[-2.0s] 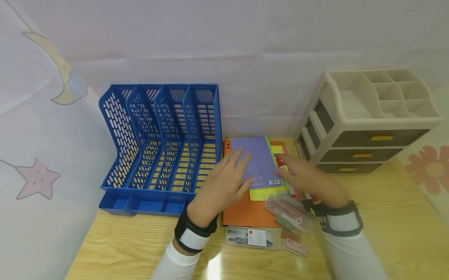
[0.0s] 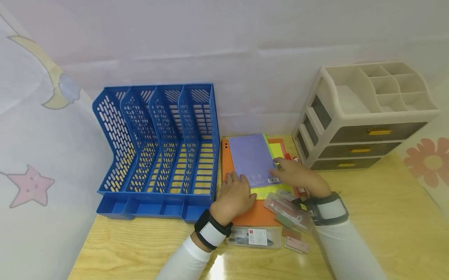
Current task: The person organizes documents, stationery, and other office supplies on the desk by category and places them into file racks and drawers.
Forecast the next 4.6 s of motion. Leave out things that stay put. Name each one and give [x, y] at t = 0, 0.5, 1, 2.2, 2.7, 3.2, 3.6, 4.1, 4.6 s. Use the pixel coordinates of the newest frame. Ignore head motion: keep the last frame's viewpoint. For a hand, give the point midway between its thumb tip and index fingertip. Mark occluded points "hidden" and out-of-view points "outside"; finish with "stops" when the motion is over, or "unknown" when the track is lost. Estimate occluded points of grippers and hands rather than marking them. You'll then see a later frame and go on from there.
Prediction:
purple notebook with green spine: [253, 160] [253, 160] [254, 161] [257, 154] [258, 146] [259, 137] [253, 134] [234, 140] [235, 147]
left hand: [253, 185] [253, 186] [254, 187] [255, 184] [257, 175] [252, 152] [241, 144] [227, 138] [222, 143]
right hand: [276, 166] [277, 165] [278, 164] [276, 155] [279, 148] [279, 144] [272, 147] [257, 159] [252, 171]

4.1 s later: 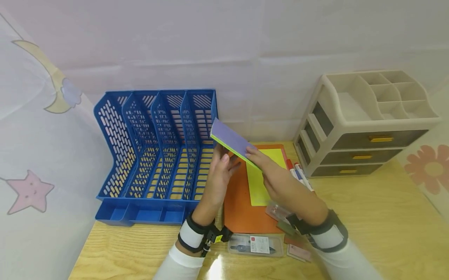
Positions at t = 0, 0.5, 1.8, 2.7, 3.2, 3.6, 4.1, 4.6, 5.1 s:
purple notebook with green spine: [237, 145] [238, 152] [209, 149] [173, 147] [180, 143] [192, 142] [205, 139] [209, 137] [211, 142]
left hand: [230, 143] [224, 148] [200, 146] [162, 148] [173, 140] [185, 134] [202, 130] [211, 130] [217, 133]
right hand: [259, 164] [254, 177] [277, 161] [287, 162] [286, 165] stops

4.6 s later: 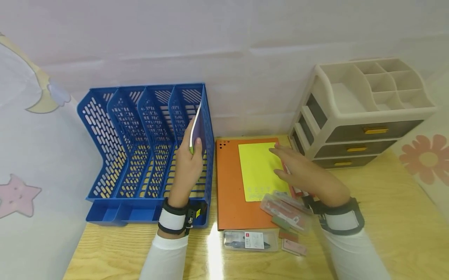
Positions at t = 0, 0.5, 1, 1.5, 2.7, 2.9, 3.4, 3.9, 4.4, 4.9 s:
purple notebook with green spine: [198, 135] [201, 139] [203, 139] [202, 146] stops
yellow notebook with pink spine: [262, 171] [262, 171] [262, 171] [262, 171] [262, 171] [262, 171] [262, 171] [259, 169] [257, 169] [253, 167]
left hand: [201, 127] [208, 130] [210, 130] [206, 132] [257, 160] [257, 164] [255, 166] [252, 164] stops
right hand: [278, 162] [277, 162] [277, 162] [281, 163] [280, 175] [281, 182] [281, 181] [279, 175] [281, 166] [280, 164]

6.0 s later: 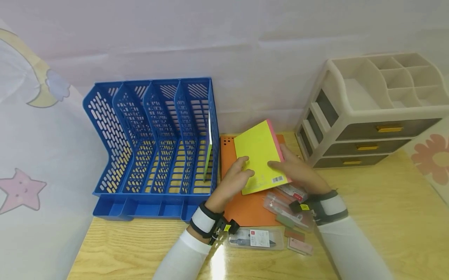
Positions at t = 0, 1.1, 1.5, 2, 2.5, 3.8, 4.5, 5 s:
yellow notebook with pink spine: [261, 157] [251, 145] [246, 150] [234, 148] [235, 152] [183, 154] [150, 158] [157, 146]
left hand: [256, 163] [240, 141] [239, 139] [234, 141] [237, 149] [178, 157] [143, 154] [158, 145]
right hand: [274, 156] [267, 154] [259, 162] [250, 173] [257, 168] [288, 150] stops

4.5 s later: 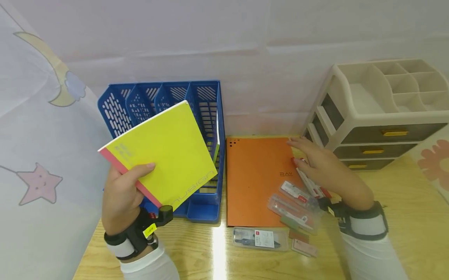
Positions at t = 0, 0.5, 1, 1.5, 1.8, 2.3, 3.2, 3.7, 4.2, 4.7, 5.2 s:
yellow notebook with pink spine: [161, 156] [168, 145] [196, 139] [208, 136] [213, 137] [217, 139] stops
left hand: [155, 152] [169, 144] [199, 141] [208, 136] [220, 138] [224, 143] [223, 139] [218, 136] [252, 154] [262, 172] [251, 174]
right hand: [295, 153] [295, 153] [293, 153] [291, 154] [289, 154] [290, 155] [292, 159] [292, 167] [293, 179] [298, 189] [297, 190]

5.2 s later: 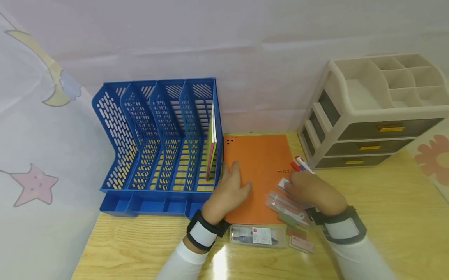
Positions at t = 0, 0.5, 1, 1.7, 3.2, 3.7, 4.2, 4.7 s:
orange folder: [260, 177] [260, 176] [262, 175] [264, 168] [260, 151] [260, 141] [266, 130] [267, 129]
clear plastic case with pink contents: [288, 210] [288, 210] [288, 210] [294, 206] [312, 218] stops
small clear case with red and white label: [286, 187] [286, 187] [290, 185] [294, 182] [303, 189] [307, 194] stops
left hand: [248, 172] [248, 174] [250, 171] [246, 161] [238, 153] [232, 151] [221, 146] [223, 147]
right hand: [294, 188] [294, 187] [295, 186] [297, 184] [295, 166] [294, 150] [303, 142] [308, 141]

